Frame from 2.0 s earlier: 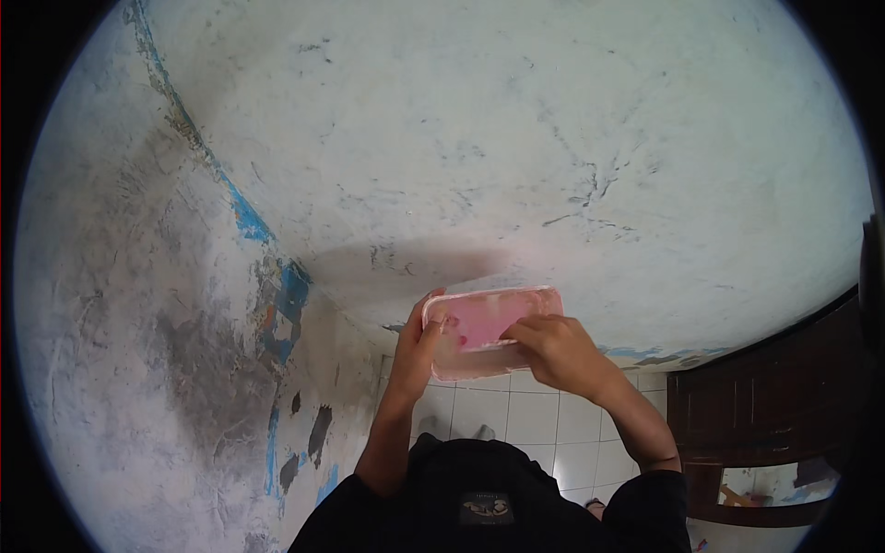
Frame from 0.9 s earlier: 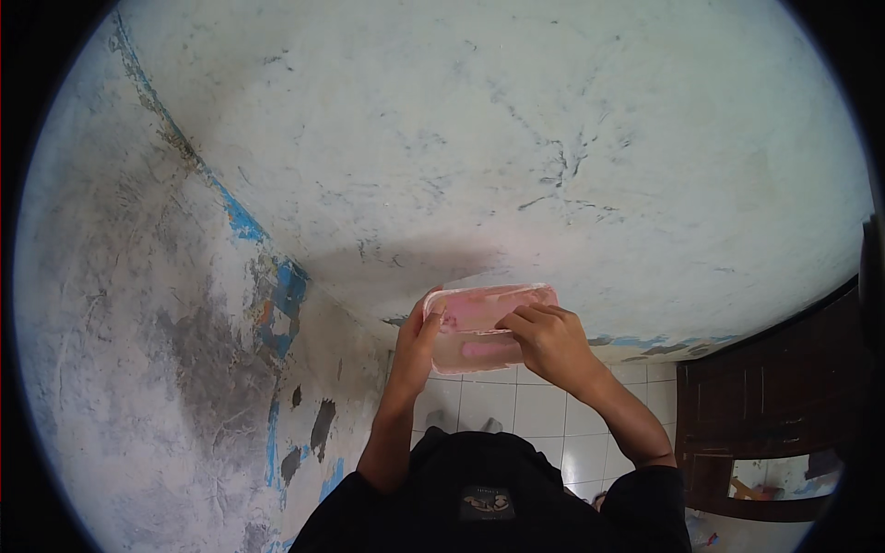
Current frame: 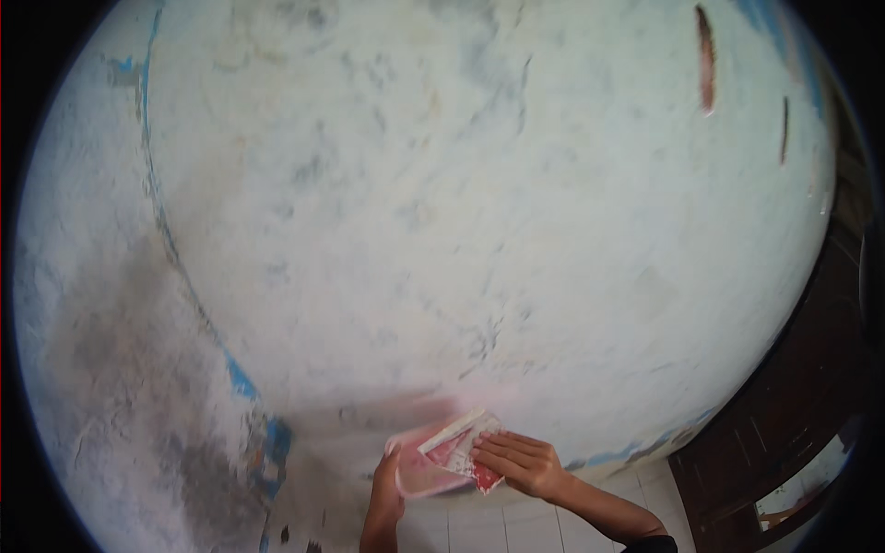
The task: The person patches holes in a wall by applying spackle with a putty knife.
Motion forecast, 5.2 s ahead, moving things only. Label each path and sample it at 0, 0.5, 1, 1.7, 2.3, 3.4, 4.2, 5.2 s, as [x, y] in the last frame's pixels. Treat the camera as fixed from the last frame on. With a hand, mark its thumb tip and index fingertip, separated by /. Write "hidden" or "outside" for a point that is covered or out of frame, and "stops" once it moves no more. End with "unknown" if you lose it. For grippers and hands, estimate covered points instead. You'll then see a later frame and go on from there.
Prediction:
pink plastic spackle tub: [431, 460] [453, 451] [450, 461] [451, 471] [449, 476] [437, 480] [444, 485] [445, 486]
red plastic putty knife: [466, 449] outside [535, 74] [482, 55] [508, 86] [557, 2] outside [474, 35]
left hand: [394, 448]/[408, 440] [401, 441]/[420, 438] [399, 450]/[416, 446] [396, 456]/[413, 456] [392, 465]/[408, 461] [386, 479]/[406, 481] [396, 482]/[409, 485] [395, 483]/[411, 484]
right hand: [498, 455]/[479, 447] [630, 15]/outside [601, 126]/[555, 73] [557, 93]/[507, 50] [573, 119]/[516, 74] [611, 52]/[565, 4] [643, 27]/outside [543, 63]/[496, 23]

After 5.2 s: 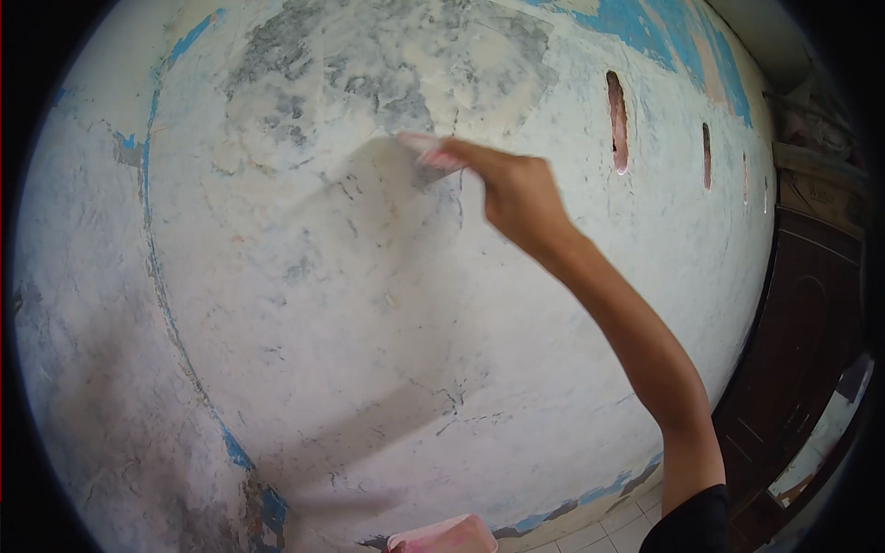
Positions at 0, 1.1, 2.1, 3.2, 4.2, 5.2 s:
pink plastic spackle tub: [444, 539] [438, 548] [432, 541] [421, 537] [427, 546] [433, 548]
red plastic putty knife: [434, 152] [473, 73] [504, 120] [506, 51] [500, 58] [530, 174]
left hand: [395, 541]/[411, 541] [392, 550]/[406, 549] [387, 550]/[395, 549] [381, 545]/[398, 543] outside outside
right hand: [488, 170]/[451, 141] [520, 102]/[483, 74] [531, 155]/[506, 121] [543, 82]/[517, 59] [539, 91]/[515, 63] [561, 211]/[533, 171]

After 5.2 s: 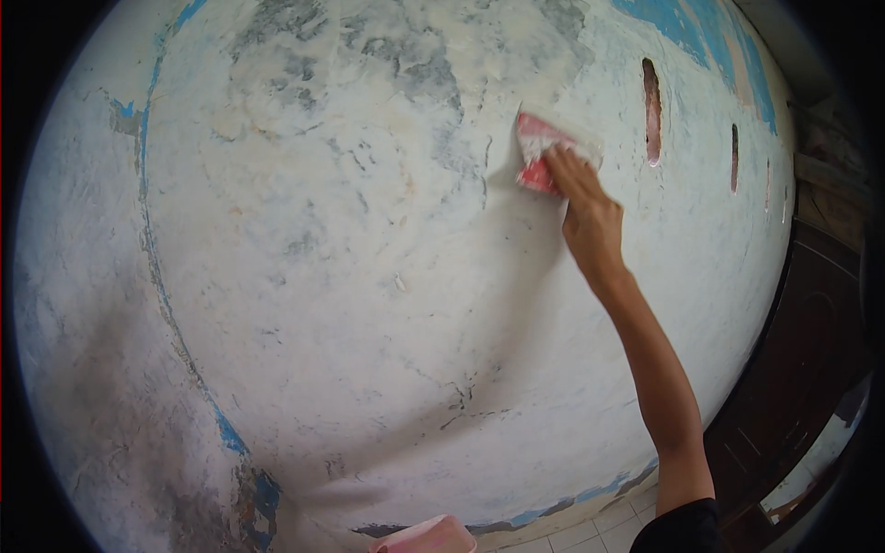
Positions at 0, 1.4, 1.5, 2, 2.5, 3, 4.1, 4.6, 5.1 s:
pink plastic spackle tub: [426, 539] [426, 552] outside [439, 545] [442, 541] [449, 538] [449, 528] stops
red plastic putty knife: [550, 153] [451, 496] [437, 522] [436, 543] [444, 537] [444, 530] [442, 549] outside [443, 538]
left hand: [381, 547]/[397, 546] [385, 548]/[391, 541] [386, 546]/[389, 537] [391, 545]/[389, 530] [402, 541]/[392, 524] [411, 533]/[403, 518] [407, 525]/[403, 513] stops
right hand: [580, 196]/[554, 150] [470, 506]/[459, 499] [460, 533]/[446, 525] outside/[439, 547] [470, 545]/[448, 534] [467, 537]/[452, 524] [468, 541]/[447, 539] [463, 546]/[443, 545] [469, 535]/[453, 532]

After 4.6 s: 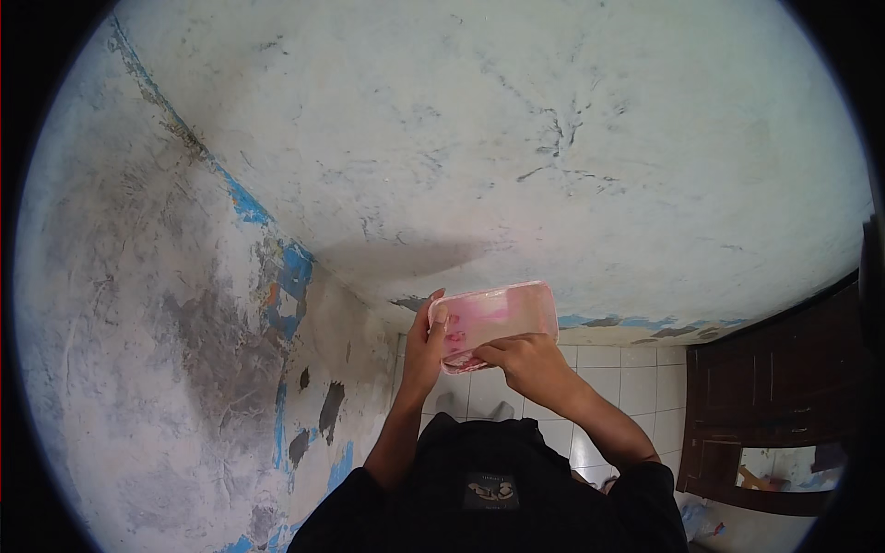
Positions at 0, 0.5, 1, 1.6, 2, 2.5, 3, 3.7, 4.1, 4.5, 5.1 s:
pink plastic spackle tub: [492, 325] [495, 322] [494, 304] [512, 291] [522, 295] [533, 302] [512, 300] [521, 309] [505, 306] [501, 303] [526, 299]
red plastic putty knife: [473, 362] [487, 340] [489, 328] hidden hidden hidden hidden hidden hidden hidden hidden
left hand: [441, 309]/[443, 293] [442, 307]/[446, 292] [434, 297]/[451, 290] [448, 274]/[473, 276] [458, 280]/[477, 282] [477, 288]/[496, 297] [457, 293]/[477, 298] [472, 292]/[491, 300] [446, 310]/[464, 309] [449, 309]/[459, 304] [470, 297]/[483, 301]
right hand: [506, 356]/[483, 350] [518, 343]/[500, 335] [539, 338]/[513, 317] unknown

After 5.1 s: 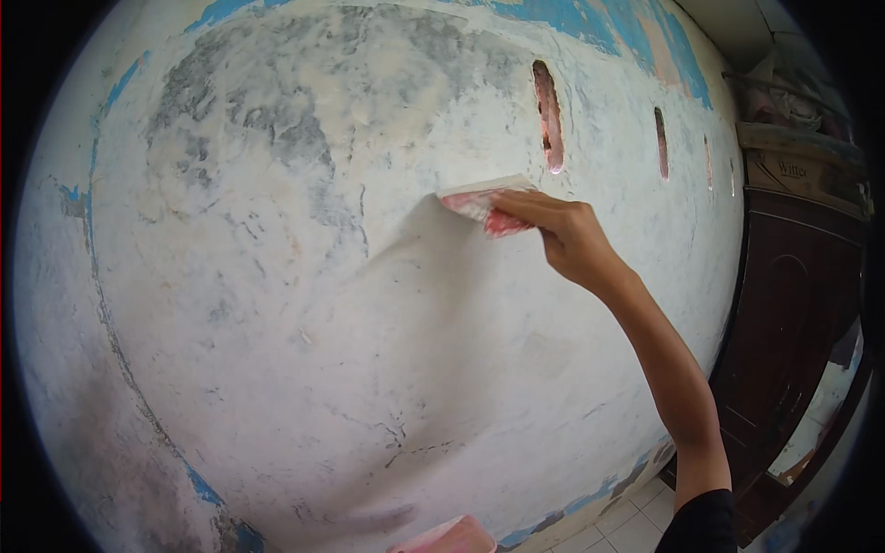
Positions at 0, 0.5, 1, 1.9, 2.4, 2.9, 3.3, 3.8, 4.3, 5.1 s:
red plastic putty knife: [489, 205] [514, 65] [494, 122] [505, 114] [554, 51] [488, 220] [503, 108] [552, 145] [434, 191] [540, 121]
right hand: [543, 208]/[499, 185] [549, 86]/[522, 62] [538, 167]/[505, 125] [520, 110]/[520, 93] [569, 59]/[574, 41] [530, 238]/[505, 212] [543, 152]/[522, 110] [564, 171]/[545, 137] [495, 211]/[459, 172] [556, 149]/[538, 111]

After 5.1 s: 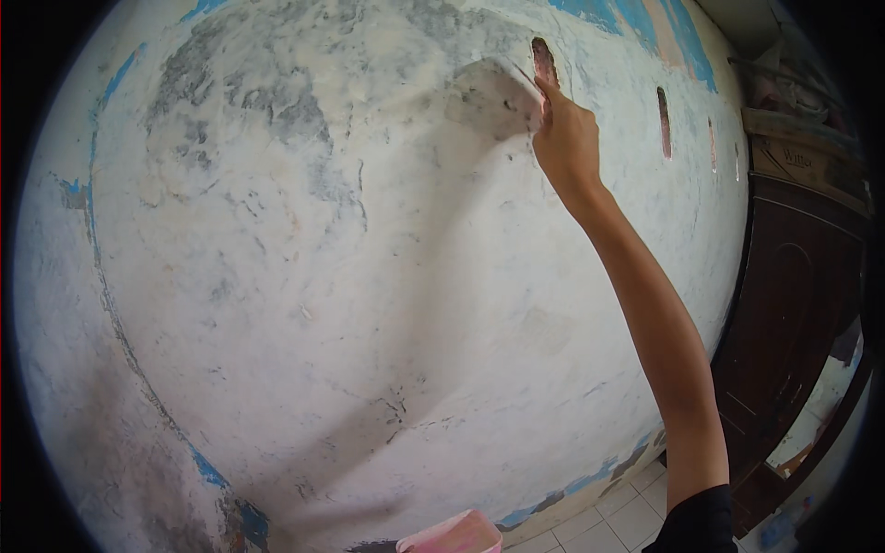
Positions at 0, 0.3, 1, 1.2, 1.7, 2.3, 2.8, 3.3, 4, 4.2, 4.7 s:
red plastic putty knife: [531, 94] [424, 154] [413, 241] [519, 99] [404, 398] outside outside outside outside outside outside
right hand: [548, 122]/[530, 85] [461, 190]/[432, 155] [463, 260]/[428, 228] [528, 129]/[520, 99] [445, 412]/[416, 397] outside [448, 542]/[448, 527] [463, 533]/[452, 528] stops

